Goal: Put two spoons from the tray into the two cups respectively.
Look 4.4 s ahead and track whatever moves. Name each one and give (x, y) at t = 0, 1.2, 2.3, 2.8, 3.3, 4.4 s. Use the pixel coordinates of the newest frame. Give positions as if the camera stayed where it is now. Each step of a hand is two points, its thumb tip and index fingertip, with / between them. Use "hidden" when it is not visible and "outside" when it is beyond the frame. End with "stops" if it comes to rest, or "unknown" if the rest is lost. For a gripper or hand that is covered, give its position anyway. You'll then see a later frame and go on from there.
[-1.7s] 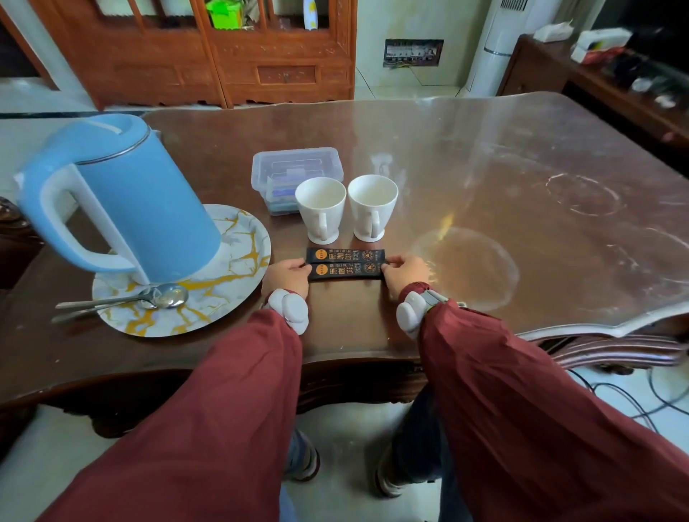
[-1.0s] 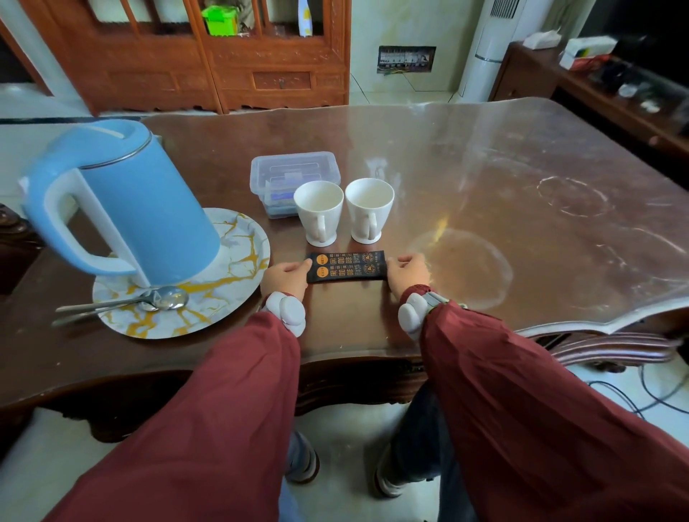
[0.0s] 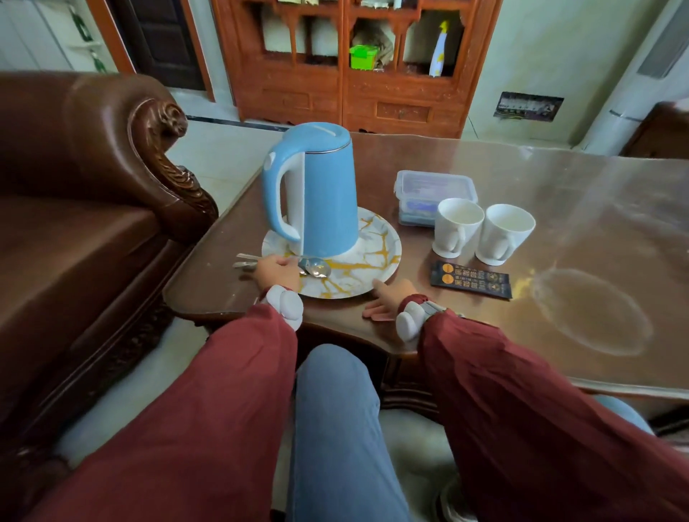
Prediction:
long metal spoon: (284, 260) (281, 259) (315, 258) (401, 224) (425, 197) (439, 200)
left hand: (294, 259)/(292, 265) (260, 264)/(264, 267) (307, 252)/(314, 254) (390, 219)/(397, 220) (419, 191)/(424, 192) (434, 209)/(436, 216)
right hand: (373, 283)/(371, 300) (366, 287)/(355, 299) (395, 276)/(391, 287) (472, 250)/(464, 260) (461, 238)/(455, 245) (459, 238)/(462, 244)

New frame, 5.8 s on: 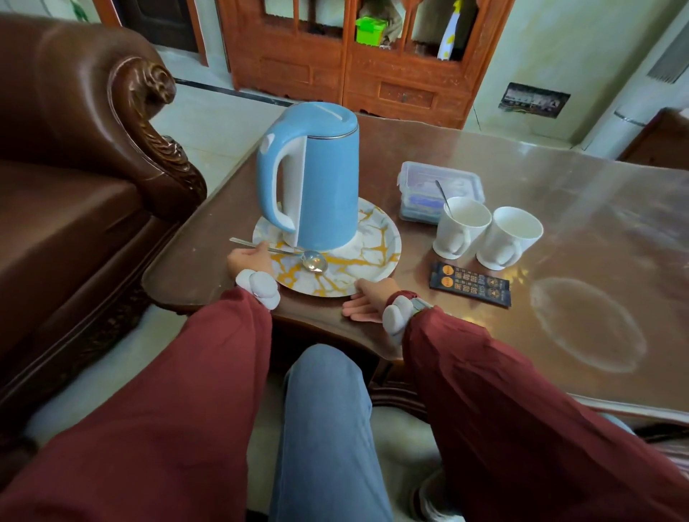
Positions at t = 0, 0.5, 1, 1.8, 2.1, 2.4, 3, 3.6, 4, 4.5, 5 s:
long metal spoon: (278, 251) (278, 251) (282, 245) (277, 250) (289, 256) (322, 244) (437, 222) (490, 198) (492, 206) stops
right hand: (358, 288)/(352, 301) (356, 286)/(350, 300) (355, 285)/(351, 302) (358, 280)/(351, 300) (361, 287)/(355, 306) (382, 270)/(376, 292) (484, 275)/(477, 298) (508, 253)/(508, 258) (509, 256)/(506, 263) (508, 256)/(504, 263) (511, 250)/(510, 259)

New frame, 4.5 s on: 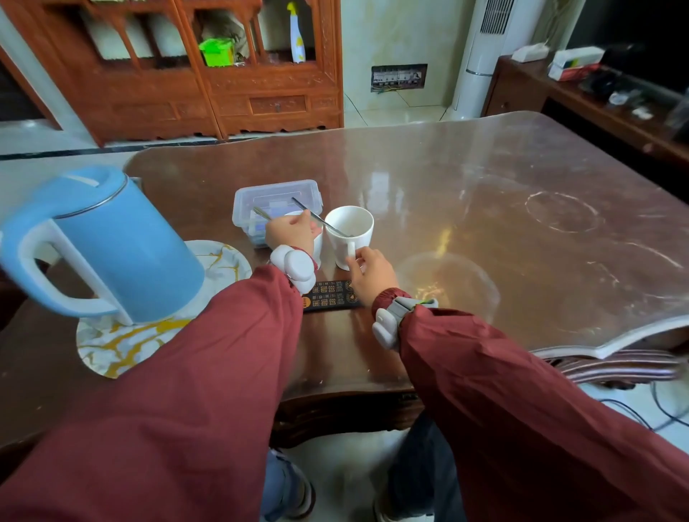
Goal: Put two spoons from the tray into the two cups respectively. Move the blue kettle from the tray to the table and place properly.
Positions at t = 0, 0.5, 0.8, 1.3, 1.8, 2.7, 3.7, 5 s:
blue electric kettle: (116, 248) (116, 248) (116, 248) (116, 248) (119, 250) (168, 261) (170, 262) (393, 274)
left hand: (307, 216)/(318, 224) (289, 236)/(299, 248) (255, 245)/(263, 249) (89, 251)/(102, 262) outside/(26, 261) (103, 254)/(111, 268) (82, 194)/(126, 201) (368, 209)/(377, 230)
right hand: (349, 259)/(352, 265) (342, 255)/(347, 263) (311, 252)/(323, 278) (219, 259)/(235, 289) (180, 254)/(205, 282) (195, 240)/(213, 266) (189, 226)/(186, 259) (525, 233)/(479, 249)

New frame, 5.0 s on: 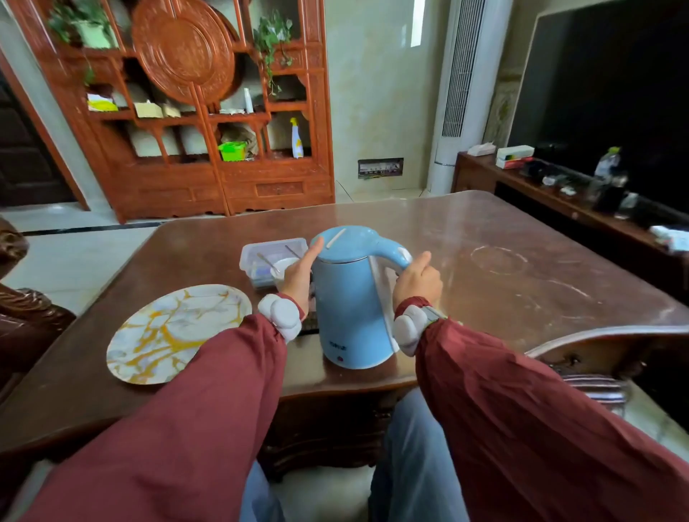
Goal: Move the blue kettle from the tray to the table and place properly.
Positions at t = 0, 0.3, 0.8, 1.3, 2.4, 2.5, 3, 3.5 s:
blue electric kettle: (355, 297) (392, 295) (403, 289) (395, 265) (390, 249) stops
left hand: (326, 240)/(335, 256) (369, 242)/(373, 258) (422, 275)/(368, 235) (409, 261)/(369, 219) (388, 249)/(372, 210) (383, 249)/(371, 210) (399, 223)/(373, 206) (393, 220)/(359, 210)
right hand: (428, 255)/(406, 270) (469, 257)/(441, 275) (479, 266)/(456, 279) (459, 242)/(438, 257) (432, 239)/(430, 247) (431, 241)/(429, 248) (405, 252)/(409, 244) (396, 258)/(405, 244)

